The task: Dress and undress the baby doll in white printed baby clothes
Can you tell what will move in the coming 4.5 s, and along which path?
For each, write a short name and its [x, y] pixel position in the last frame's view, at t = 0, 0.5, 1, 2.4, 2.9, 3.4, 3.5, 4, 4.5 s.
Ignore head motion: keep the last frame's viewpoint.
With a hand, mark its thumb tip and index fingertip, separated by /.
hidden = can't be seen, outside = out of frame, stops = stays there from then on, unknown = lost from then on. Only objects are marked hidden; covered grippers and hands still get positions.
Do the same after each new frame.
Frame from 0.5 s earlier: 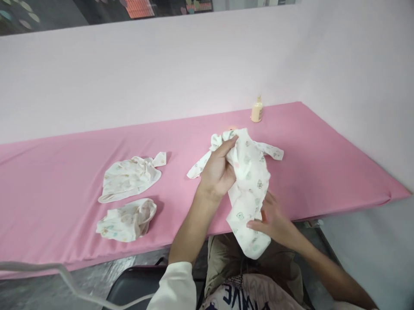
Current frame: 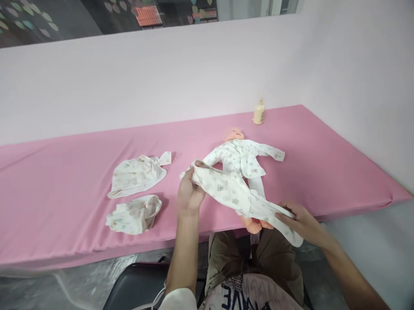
white printed baby pants: [238, 195] [238, 227] [235, 228] hidden [237, 227] [231, 224] [231, 223] [228, 223] [226, 229]
right hand: [277, 212]/[276, 215] [284, 214]/[283, 216] [233, 206]/[235, 186] [237, 186]/[234, 190] unknown

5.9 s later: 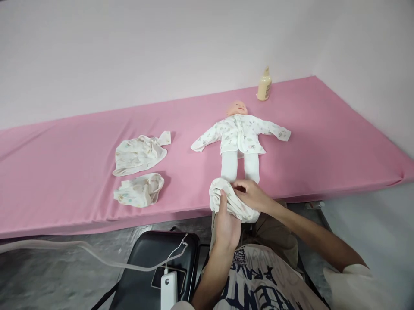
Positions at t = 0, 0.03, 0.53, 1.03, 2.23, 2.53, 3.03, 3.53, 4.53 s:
white printed baby pants: [232, 201] [231, 201] [225, 195] [224, 197] [234, 189] [236, 190] [237, 193] [240, 190] [240, 187]
left hand: [222, 190]/[230, 182] [222, 190]/[230, 182] [226, 189]/[234, 182] [236, 194]/[230, 184] [223, 201]/[221, 190] [222, 190]/[221, 186] [220, 193]/[220, 191] [221, 190]/[217, 184] [217, 190]/[213, 184]
right hand: [229, 188]/[230, 194] [229, 189]/[229, 196] [234, 214]/[228, 204] [234, 201]/[232, 201] [239, 182]/[234, 180] [239, 183]/[231, 177] [256, 195]/[242, 183] [227, 168]/[210, 164] [239, 171]/[227, 167]

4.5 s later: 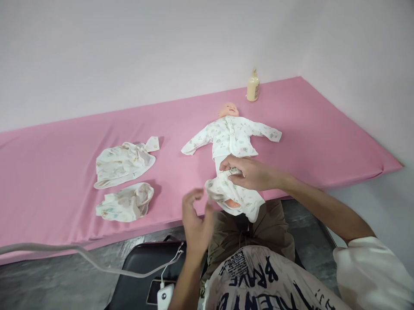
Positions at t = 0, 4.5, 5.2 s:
white printed baby pants: [235, 194] [260, 188] [253, 201]
left hand: [212, 198]/[207, 192] [227, 181]/[233, 177] [247, 193]/[244, 192]
right hand: [233, 177]/[221, 174] [296, 177]/[290, 177] [267, 195]/[258, 189]

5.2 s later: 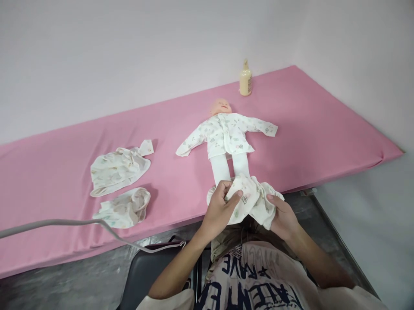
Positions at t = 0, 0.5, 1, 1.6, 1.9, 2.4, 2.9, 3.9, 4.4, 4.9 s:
white printed baby pants: [249, 200] [249, 204] [249, 206] [249, 203] [246, 207] [245, 214] [247, 212] [257, 205] [256, 200] [259, 197]
left hand: [242, 192]/[239, 191] [239, 203]/[245, 198] [238, 201]/[241, 200] [247, 202]/[242, 215] [237, 182]/[234, 187] [248, 171]/[237, 153] unknown
right hand: [263, 193]/[254, 186] [258, 198]/[251, 193] [262, 203]/[255, 198] [257, 202]/[248, 194] [251, 204]/[247, 203] [248, 212]/[241, 210] [258, 206]/[254, 202] [261, 203]/[260, 198] [248, 201]/[251, 200] [252, 200]/[256, 193]

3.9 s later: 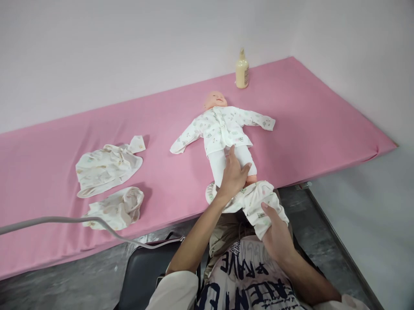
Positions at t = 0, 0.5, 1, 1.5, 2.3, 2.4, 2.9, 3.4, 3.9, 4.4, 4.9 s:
white printed baby pants: [256, 202] [255, 197] [257, 194] [257, 189] [253, 188] [253, 188] [253, 182] [249, 178] [249, 178] [248, 179] [241, 187]
left hand: [250, 164]/[235, 145] [245, 168]/[237, 150] [247, 168]/[237, 151] [248, 170]/[239, 155] [248, 199]/[244, 172] [247, 195]/[240, 169] [245, 189]/[248, 166] [244, 182]/[248, 179] [246, 183]/[249, 171] [245, 191]/[245, 171] [215, 201]/[222, 196]
right hand: [260, 201]/[259, 195] [246, 199]/[249, 197] [251, 198]/[254, 190] [249, 184]/[252, 179] [250, 191]/[245, 175] [250, 195]/[246, 176] [264, 200]/[255, 191] [260, 176]/[257, 186] [261, 182]/[258, 184] [254, 180]/[251, 171] [265, 173]/[254, 168]

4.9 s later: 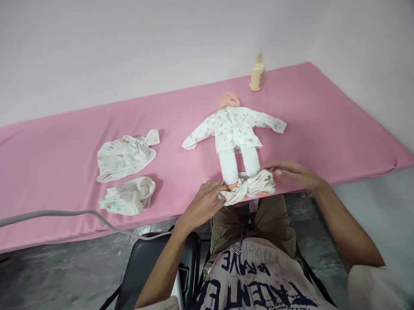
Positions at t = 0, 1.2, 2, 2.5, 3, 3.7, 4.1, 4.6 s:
white printed baby pants: [249, 187] [240, 168] stops
white printed baby shirt: [234, 128] [234, 128] [234, 128] [234, 128] [233, 127] [238, 122] [236, 118] [235, 116]
left hand: [223, 198]/[229, 193] [217, 153]/[217, 153] [207, 145]/[208, 142] unknown
right hand: [275, 175]/[264, 170] [257, 159]/[254, 158] [256, 144]/[255, 148] [235, 145]/[231, 143] [216, 118]/[217, 123] [245, 140]/[240, 134] [255, 122]/[253, 127] [252, 119]/[250, 120]

